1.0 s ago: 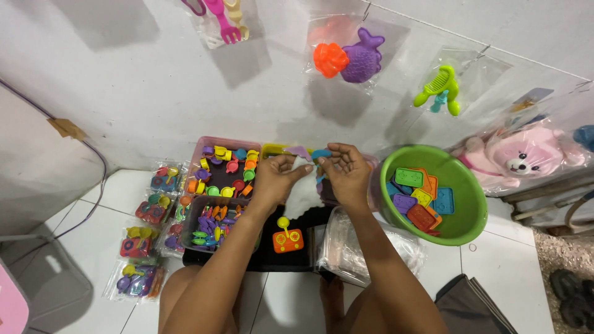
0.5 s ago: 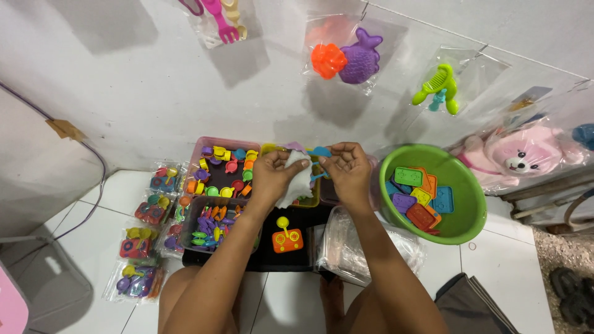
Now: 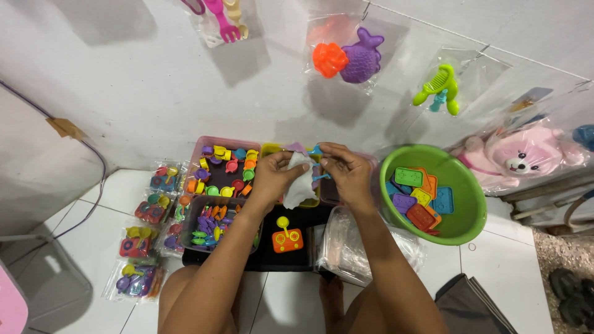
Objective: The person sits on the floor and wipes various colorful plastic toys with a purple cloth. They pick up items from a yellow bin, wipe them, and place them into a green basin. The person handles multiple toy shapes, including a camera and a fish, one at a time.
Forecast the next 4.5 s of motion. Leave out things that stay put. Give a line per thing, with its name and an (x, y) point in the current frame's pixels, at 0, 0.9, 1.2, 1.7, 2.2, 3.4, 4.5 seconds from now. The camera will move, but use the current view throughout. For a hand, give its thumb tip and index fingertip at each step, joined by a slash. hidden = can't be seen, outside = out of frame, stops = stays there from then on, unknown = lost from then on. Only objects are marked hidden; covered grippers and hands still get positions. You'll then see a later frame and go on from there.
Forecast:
purple cloth with pale underside: (299, 180) (301, 179) (296, 178) (296, 180) (297, 182) (203, 148) (190, 155)
left hand: (308, 165)/(302, 159) (315, 172)/(307, 159) (308, 171)/(303, 157) (308, 170)/(301, 159) (307, 166)/(300, 159) (182, 143)/(189, 136) (152, 153)/(166, 144)
right hand: (320, 162)/(322, 147) (313, 165)/(315, 144) (317, 165)/(317, 143) (318, 165)/(314, 144) (316, 168)/(317, 142) (289, 216)/(284, 211) (238, 178)/(236, 161)

